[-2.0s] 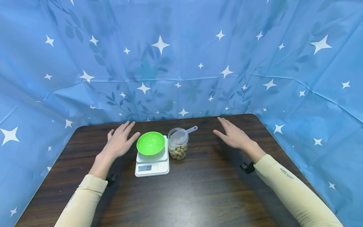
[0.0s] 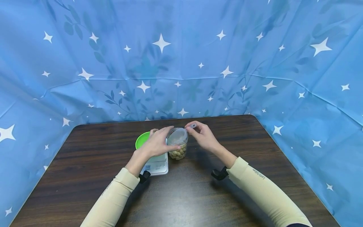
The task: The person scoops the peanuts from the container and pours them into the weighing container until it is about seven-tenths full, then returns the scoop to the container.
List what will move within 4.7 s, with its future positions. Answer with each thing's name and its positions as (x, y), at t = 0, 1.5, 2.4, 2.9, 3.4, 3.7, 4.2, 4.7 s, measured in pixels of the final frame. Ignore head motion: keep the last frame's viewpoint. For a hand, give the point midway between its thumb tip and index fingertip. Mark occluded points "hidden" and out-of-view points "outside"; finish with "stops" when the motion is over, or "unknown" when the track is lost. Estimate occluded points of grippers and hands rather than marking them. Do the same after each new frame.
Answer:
translucent plastic scoop: (181, 134) (182, 124) (179, 130) stops
right hand: (189, 128) (183, 119) (177, 126) (176, 124) (178, 124) (179, 123) (175, 125) (180, 121)

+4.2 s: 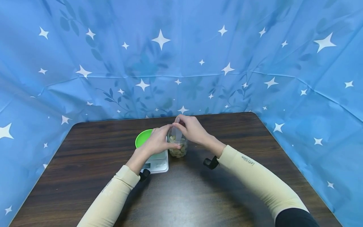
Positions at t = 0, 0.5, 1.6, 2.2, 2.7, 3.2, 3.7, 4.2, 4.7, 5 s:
translucent plastic scoop: (177, 131) (179, 130) (178, 129) (181, 128) (182, 128) (184, 128) (185, 127) stops
scoopful of peanuts: hidden (173, 136) (173, 134) (174, 132) (175, 131) (176, 131) (175, 130) (176, 129) (177, 128) (178, 127)
right hand: (176, 126) (182, 121) (182, 121) (189, 121) (193, 120) (197, 121) (199, 121) (200, 122) stops

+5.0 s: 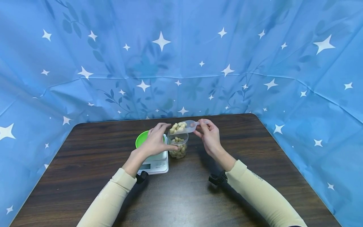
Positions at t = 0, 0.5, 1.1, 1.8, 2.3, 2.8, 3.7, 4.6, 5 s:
translucent plastic scoop: (187, 127) (184, 124) (176, 123) (171, 125) (171, 125) (170, 124) (173, 123) (186, 120) (187, 123)
scoopful of peanuts: (178, 127) (175, 125) (167, 125) (162, 128) (153, 141) (152, 146) (152, 145) (152, 145) hidden
left hand: (177, 136) (163, 136) (151, 139) (149, 143) (151, 143) (150, 143) (149, 143) (163, 137) (170, 137)
right hand: (202, 121) (199, 118) (191, 117) (183, 118) (182, 117) (179, 116) (184, 114) (197, 110) (194, 112)

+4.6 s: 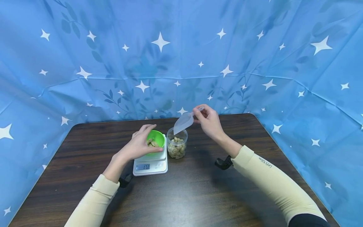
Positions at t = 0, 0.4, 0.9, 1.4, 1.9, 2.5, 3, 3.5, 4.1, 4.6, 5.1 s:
translucent plastic scoop: (185, 120) (186, 123) (184, 127) (182, 129) (179, 132) (179, 132) (178, 133) (177, 132) (177, 130) (181, 129) (183, 129)
left hand: (162, 137) (170, 137) (175, 136) stops
right hand: (196, 110) (193, 112) (187, 115) (182, 120) (178, 128) (177, 127) (177, 127) (178, 124) (182, 121) (191, 120) (194, 120)

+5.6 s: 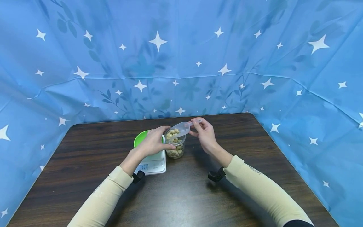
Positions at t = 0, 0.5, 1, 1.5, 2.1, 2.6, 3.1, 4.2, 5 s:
translucent plastic scoop: (182, 129) (183, 127) (182, 126) (178, 125) (173, 125) (170, 125) (168, 125) (177, 123) (182, 123)
scoopful of peanuts: (173, 133) (174, 132) (172, 130) (168, 128) (164, 130) (161, 131) (151, 142) (151, 142) hidden
left hand: (175, 137) (174, 137) (166, 135) (157, 135) (151, 139) (150, 141) unknown
right hand: (194, 121) (196, 120) (196, 118) (192, 116) (186, 116) (181, 117) (178, 116) (188, 113) (191, 112)

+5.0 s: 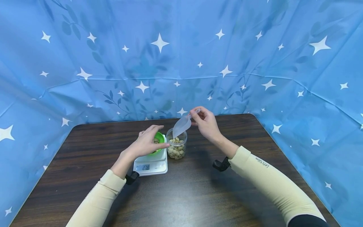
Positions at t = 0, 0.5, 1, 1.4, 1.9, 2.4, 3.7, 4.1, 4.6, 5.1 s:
translucent plastic scoop: (183, 124) (183, 128) (180, 131) (179, 133) (177, 135) (176, 135) (176, 133) (177, 132) (176, 133) (179, 131)
left hand: (169, 135) (175, 136) (178, 136) stops
right hand: (193, 113) (186, 117) (179, 123) (175, 128) (173, 132) (173, 130) (176, 126) (179, 123) (178, 124) (186, 120)

